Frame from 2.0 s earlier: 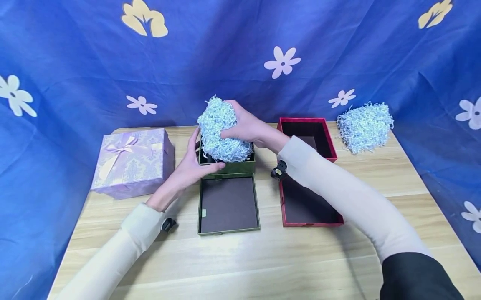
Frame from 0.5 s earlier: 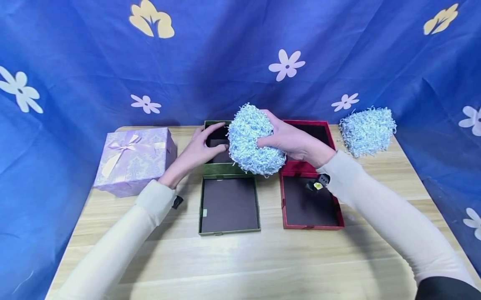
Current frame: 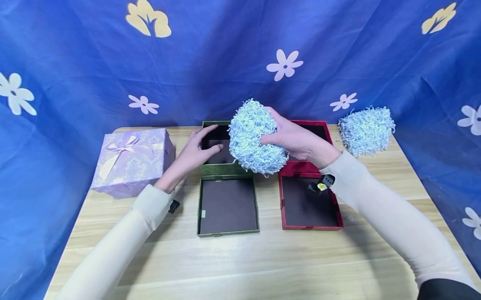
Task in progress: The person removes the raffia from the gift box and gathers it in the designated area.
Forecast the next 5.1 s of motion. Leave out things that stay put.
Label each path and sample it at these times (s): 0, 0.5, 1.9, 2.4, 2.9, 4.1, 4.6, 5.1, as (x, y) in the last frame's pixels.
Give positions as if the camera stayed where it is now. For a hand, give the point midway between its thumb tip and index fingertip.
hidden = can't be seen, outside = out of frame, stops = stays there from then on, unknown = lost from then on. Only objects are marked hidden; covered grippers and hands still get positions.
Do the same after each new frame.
bundle of light blue raffia: (256, 138) (270, 135) (380, 136) (384, 149) (387, 159) stops
right hand: (244, 125) (260, 120) (373, 124) unknown

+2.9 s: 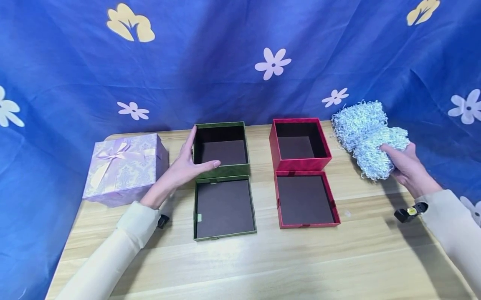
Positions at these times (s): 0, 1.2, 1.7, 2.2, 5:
right hand: (373, 142) (387, 148) (393, 150) (385, 149) (141, 158)

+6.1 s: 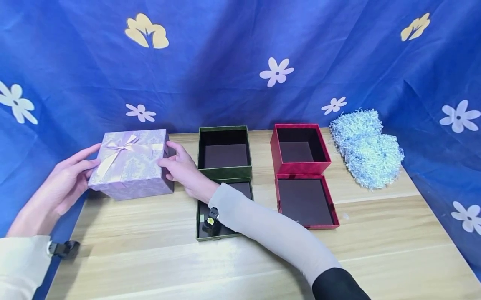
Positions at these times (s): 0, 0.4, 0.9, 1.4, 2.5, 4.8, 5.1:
purple gift box lid with bow: (129, 159) (124, 153) (108, 158) (89, 175) (129, 225) (136, 227) (136, 227)
bundle of light blue raffia: hidden hidden hidden (143, 161) (143, 161) hidden (125, 161)
left hand: (86, 154) (76, 152) (62, 174) (48, 192) (82, 226) (98, 168) (104, 168)
right hand: (146, 152) (145, 150) (142, 155) (140, 175) (146, 222) unknown

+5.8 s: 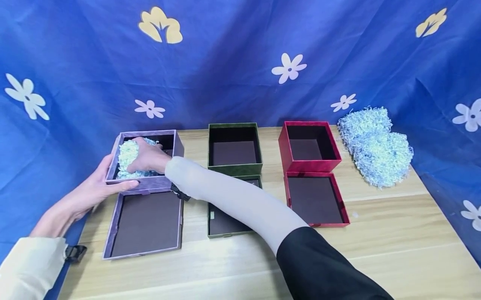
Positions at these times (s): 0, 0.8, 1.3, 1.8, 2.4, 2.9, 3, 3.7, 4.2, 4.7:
bundle of light blue raffia: (136, 157) (135, 156) (130, 154) (128, 149) (134, 133) (150, 121) (157, 120) (226, 117) (277, 111) (330, 121)
left hand: (114, 166) (112, 164) (113, 165) (113, 169) (109, 160) (111, 156) (113, 154) stops
right hand: (116, 156) (116, 152) (112, 147) (111, 135) (119, 112) (142, 98) (149, 97) (222, 98) (277, 93) (338, 105)

